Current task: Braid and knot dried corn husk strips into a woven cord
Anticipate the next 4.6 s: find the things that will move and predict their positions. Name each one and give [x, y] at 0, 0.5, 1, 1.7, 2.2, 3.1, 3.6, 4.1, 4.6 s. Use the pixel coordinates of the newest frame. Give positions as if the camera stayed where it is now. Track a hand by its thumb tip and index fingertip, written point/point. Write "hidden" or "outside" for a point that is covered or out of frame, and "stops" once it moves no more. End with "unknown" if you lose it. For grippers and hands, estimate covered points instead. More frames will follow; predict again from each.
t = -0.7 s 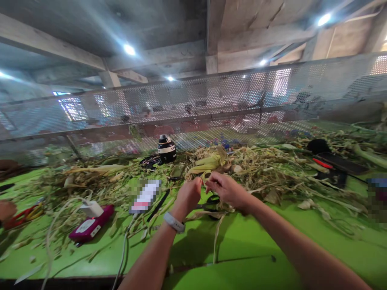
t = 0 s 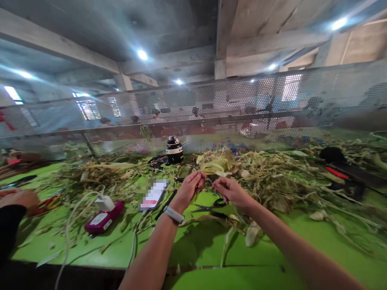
braided corn husk cord: [209, 179] [211, 182] [215, 180] [218, 184] [218, 176] [216, 182] stops
left hand: [205, 173]/[205, 178] [209, 182]/[207, 189] [213, 180]/[213, 185] [216, 181]/[215, 185] [212, 179]/[212, 180] [215, 182]/[216, 182] stops
right hand: [213, 184]/[215, 190] [213, 181]/[215, 191] [214, 177]/[220, 185] [224, 173]/[224, 175] [227, 178]/[225, 175] [214, 185]/[220, 183] [216, 188]/[217, 190] [216, 191]/[215, 195] [219, 185]/[218, 190]

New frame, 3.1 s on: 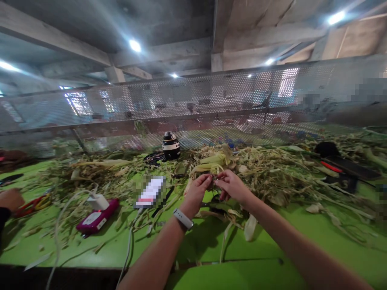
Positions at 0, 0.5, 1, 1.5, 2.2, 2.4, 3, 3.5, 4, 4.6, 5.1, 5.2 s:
braided corn husk cord: [215, 178] [214, 180] [215, 181] [215, 180] [213, 181] [215, 180] [220, 185] [221, 182] [225, 186] [223, 188] [224, 197] [224, 198]
left hand: [214, 178]/[214, 178] [213, 177]/[214, 177] [215, 179]/[215, 179] [215, 178]/[216, 178] [212, 177]/[210, 178] [214, 179]/[212, 179] [224, 186]/[222, 186] [221, 182]/[218, 183] [223, 186]/[221, 186] [223, 190]/[220, 191] [226, 204]/[227, 201] [226, 203]/[227, 201]
right hand: [212, 182]/[218, 179] [215, 185]/[215, 187] [214, 187]/[213, 192] [217, 182]/[217, 187] [209, 185]/[214, 188] [213, 178]/[218, 182] [217, 177]/[221, 181] [221, 170]/[220, 169] [222, 171]/[220, 169] [231, 167]/[230, 165] [219, 176]/[221, 176] [217, 178]/[219, 178]

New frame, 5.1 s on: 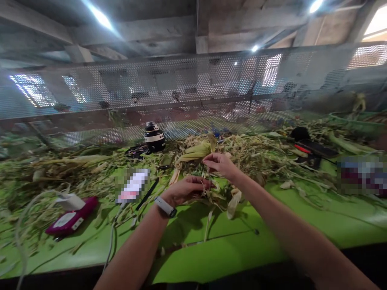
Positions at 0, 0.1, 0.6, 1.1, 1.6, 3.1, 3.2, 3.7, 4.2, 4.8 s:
braided corn husk cord: [209, 183] [208, 183] [203, 173] [202, 175] [201, 173] [200, 172] [201, 172] [201, 172] [202, 173] [203, 175]
left hand: [210, 189]/[211, 186] [210, 188]/[211, 186] [204, 175]/[202, 175] [203, 172]/[201, 173] [201, 172]/[196, 173] [200, 170]/[197, 171] [198, 169]/[195, 170] [200, 171]/[196, 173] [200, 173]/[193, 174] [201, 178]/[199, 176]
right hand: [203, 163]/[205, 163] [202, 165]/[203, 166] [205, 158]/[214, 170] [194, 174]/[202, 179] [196, 169]/[206, 173] [201, 170]/[205, 174] [202, 170]/[206, 174] [202, 170]/[205, 174] [201, 169]/[205, 173] [205, 173]/[208, 176]

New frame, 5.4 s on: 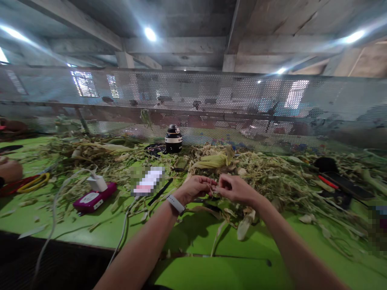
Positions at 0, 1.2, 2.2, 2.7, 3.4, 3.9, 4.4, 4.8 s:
braided corn husk cord: [215, 189] [214, 180] [214, 177] [216, 179] [215, 182] [214, 184] stops
left hand: [215, 191]/[216, 185] [213, 184]/[210, 176] [212, 181]/[208, 171] [207, 175]/[205, 172] [211, 178]/[212, 170] [212, 180]/[210, 177] [212, 180]/[207, 182] [211, 179]/[210, 178]
right hand: [216, 190]/[221, 190] [218, 182]/[216, 174] [216, 182]/[215, 181] [224, 179]/[224, 181] [222, 182]/[222, 182] [221, 184]/[222, 185] [220, 188]/[218, 186] [222, 191]/[216, 192]

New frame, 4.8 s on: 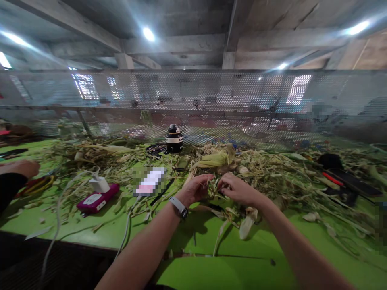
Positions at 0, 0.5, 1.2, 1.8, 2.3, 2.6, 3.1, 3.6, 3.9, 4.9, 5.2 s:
braided corn husk cord: [214, 186] [213, 187] [212, 184] [215, 184] [215, 184] [213, 188] [217, 179] stops
right hand: [224, 190]/[217, 191] [218, 194]/[218, 197] [219, 189]/[218, 192] [216, 189]/[218, 190] [221, 187]/[220, 190] [217, 187]/[217, 191] [218, 174]/[221, 178] [218, 171]/[223, 177] [218, 174]/[222, 179] [222, 175]/[223, 176] [216, 181]/[220, 179]

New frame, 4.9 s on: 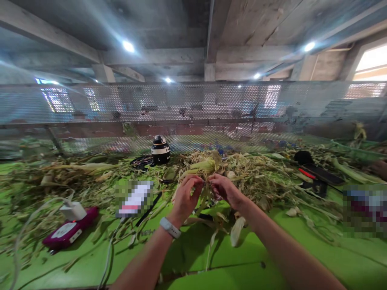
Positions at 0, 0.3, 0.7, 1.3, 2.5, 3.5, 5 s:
braided corn husk cord: [206, 186] [204, 185] [205, 186] [207, 182] [211, 200] [212, 190] [195, 183]
left hand: [201, 185]/[203, 186] [204, 183]/[203, 184] [200, 183]/[201, 183] [197, 181]/[195, 182] [210, 204]/[205, 205] [209, 195]/[206, 195] [192, 179]/[189, 178]
right hand: [209, 182]/[210, 183] [204, 189]/[208, 186] [206, 190]/[209, 187] [216, 176]/[218, 179] [210, 176]/[216, 185] [214, 175]/[217, 183] [207, 210]/[205, 202]

